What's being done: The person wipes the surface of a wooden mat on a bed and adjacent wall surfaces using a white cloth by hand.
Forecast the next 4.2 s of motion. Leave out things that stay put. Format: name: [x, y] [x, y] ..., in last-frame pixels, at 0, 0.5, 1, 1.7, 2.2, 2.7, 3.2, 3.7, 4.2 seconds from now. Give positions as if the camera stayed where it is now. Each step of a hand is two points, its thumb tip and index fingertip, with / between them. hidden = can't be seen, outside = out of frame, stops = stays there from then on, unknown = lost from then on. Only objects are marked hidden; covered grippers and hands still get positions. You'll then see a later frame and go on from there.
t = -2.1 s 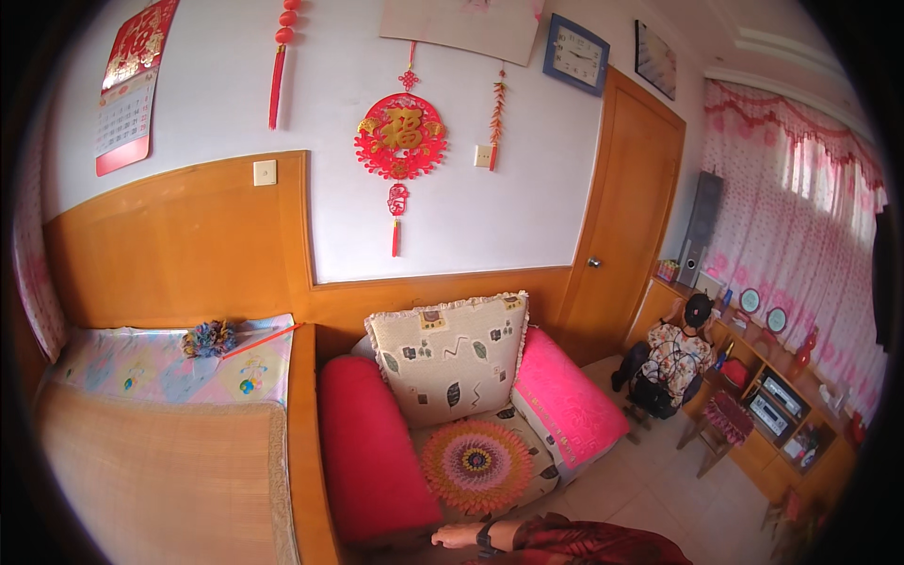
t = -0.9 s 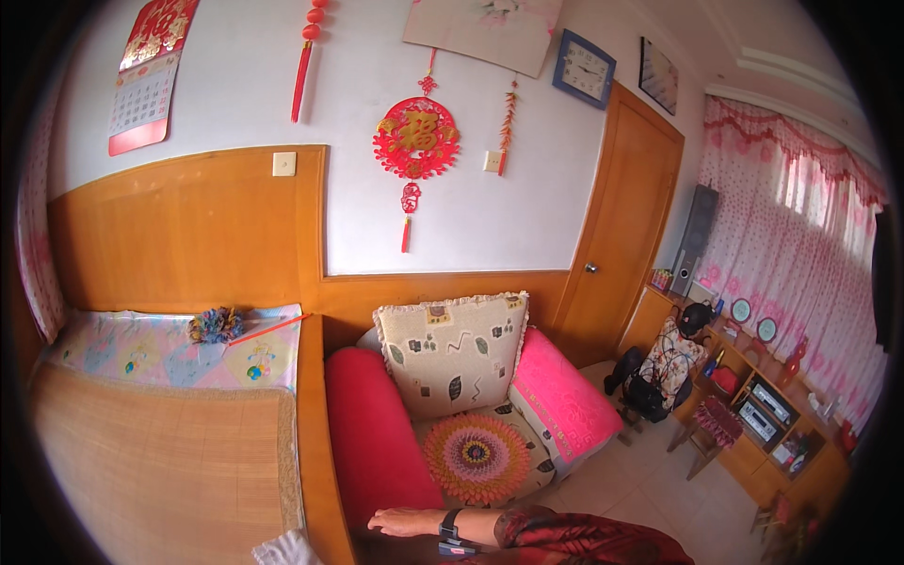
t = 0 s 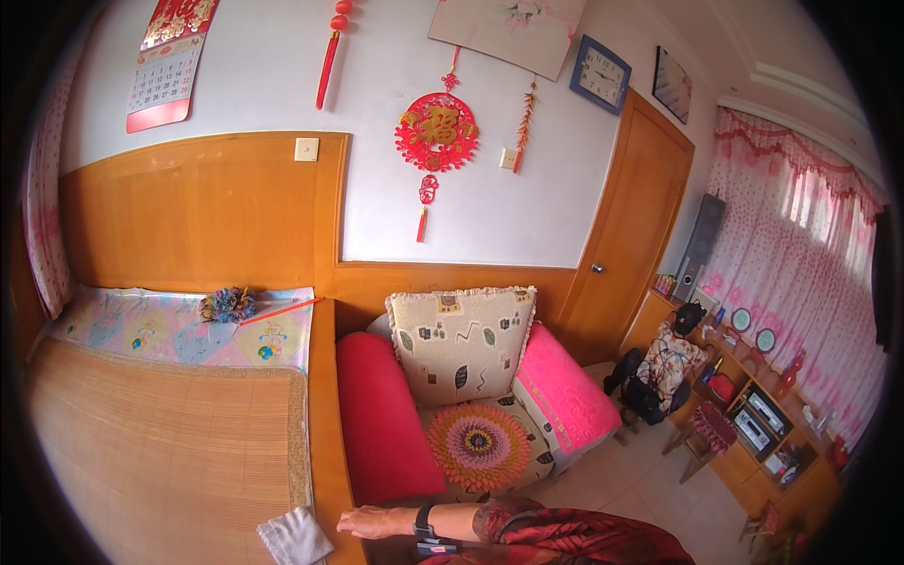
right hand: [355, 535]/[345, 530] [353, 545]/[342, 540] [350, 543]/[337, 537] [330, 527]/[317, 523] [320, 522]/[299, 520] [468, 542]/outside [491, 555]/outside [510, 562]/outside [537, 552]/[536, 555]

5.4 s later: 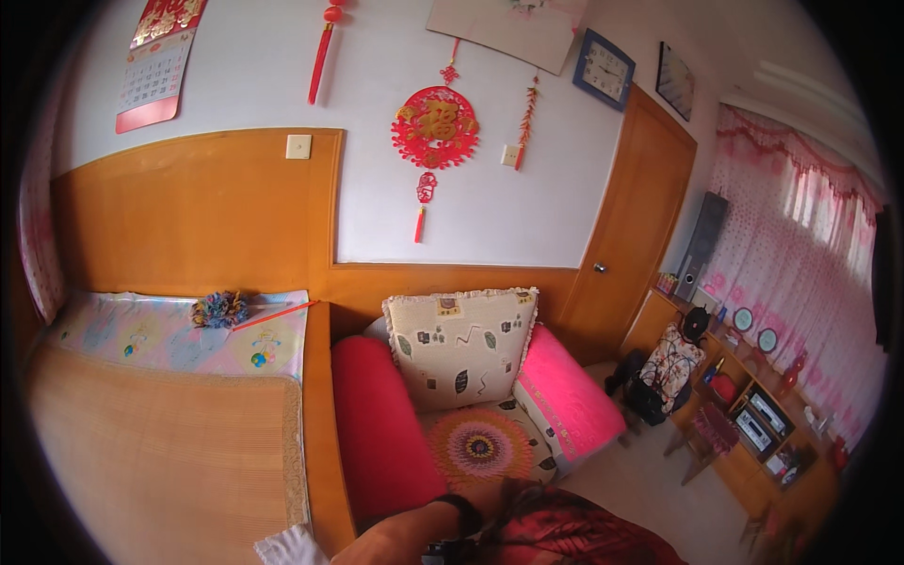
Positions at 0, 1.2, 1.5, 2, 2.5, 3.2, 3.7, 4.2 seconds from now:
white cloth: [291, 549] [286, 542] [291, 545] [291, 545] [292, 554] [291, 556] [295, 559] [241, 474]
right hand: outside [321, 563]/[295, 553] [329, 538]/[311, 532] [334, 547]/[322, 542] [316, 559]/[298, 556] [307, 564]/[292, 564] outside [261, 467]/[250, 462]

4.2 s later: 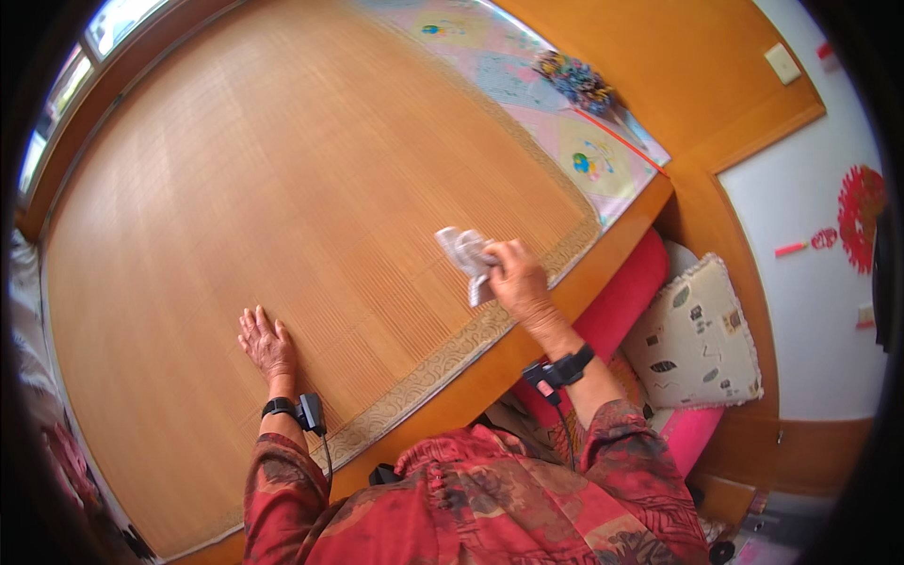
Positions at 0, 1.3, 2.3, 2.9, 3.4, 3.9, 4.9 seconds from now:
white cloth: [472, 263] [319, 190] [560, 200] [480, 313] [545, 313] [628, 240] [360, 381]
right hand: [496, 272]/[493, 259] [311, 215]/[311, 185] [546, 200]/[557, 183] [466, 336]/[465, 309] [531, 335]/[536, 310] [621, 239]/[628, 232] [383, 391]/[357, 382]

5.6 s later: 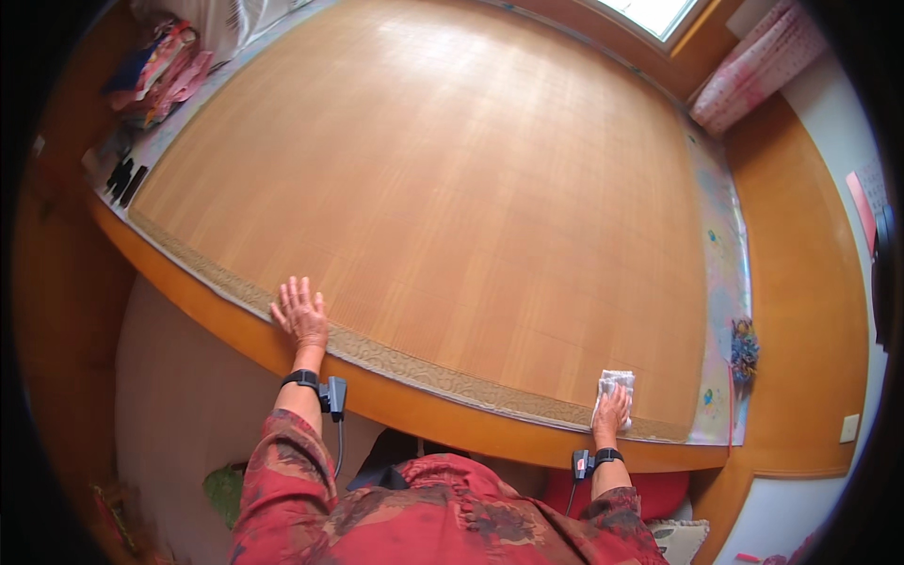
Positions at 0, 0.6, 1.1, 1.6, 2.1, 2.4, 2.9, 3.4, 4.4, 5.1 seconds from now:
white cloth: [614, 395] [641, 318] [548, 175] [455, 233] [629, 308] [604, 240] [450, 264] [618, 344] [439, 208] [469, 233]
left hand: [324, 295]/[308, 277] [308, 308]/[293, 290] unknown
right hand: [596, 392]/[611, 377] [629, 316]/[644, 314] [534, 183]/[547, 170] [442, 250]/[445, 221] [603, 311]/[616, 294] [589, 251]/[605, 239] [441, 267]/[445, 235] [592, 334]/[609, 322] [417, 239]/[416, 214] [461, 248]/[470, 222]

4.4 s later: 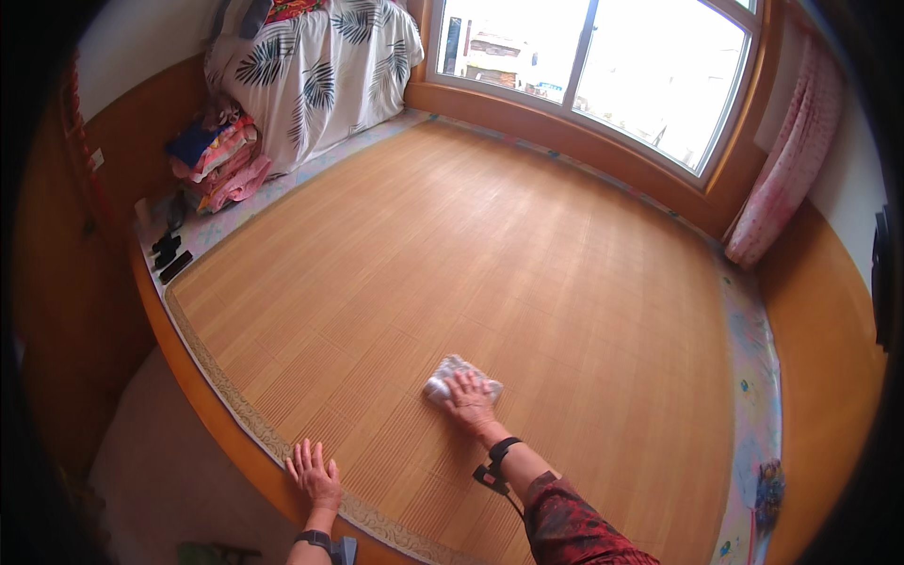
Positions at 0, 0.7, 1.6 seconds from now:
white cloth: [460, 383] [489, 409] [444, 450]
left hand: [332, 464]/[318, 445] [332, 464]/[317, 445] [441, 475]/[438, 447]
right hand: [435, 412]/[438, 387] [478, 423]/[491, 398] [580, 454]/[594, 438]

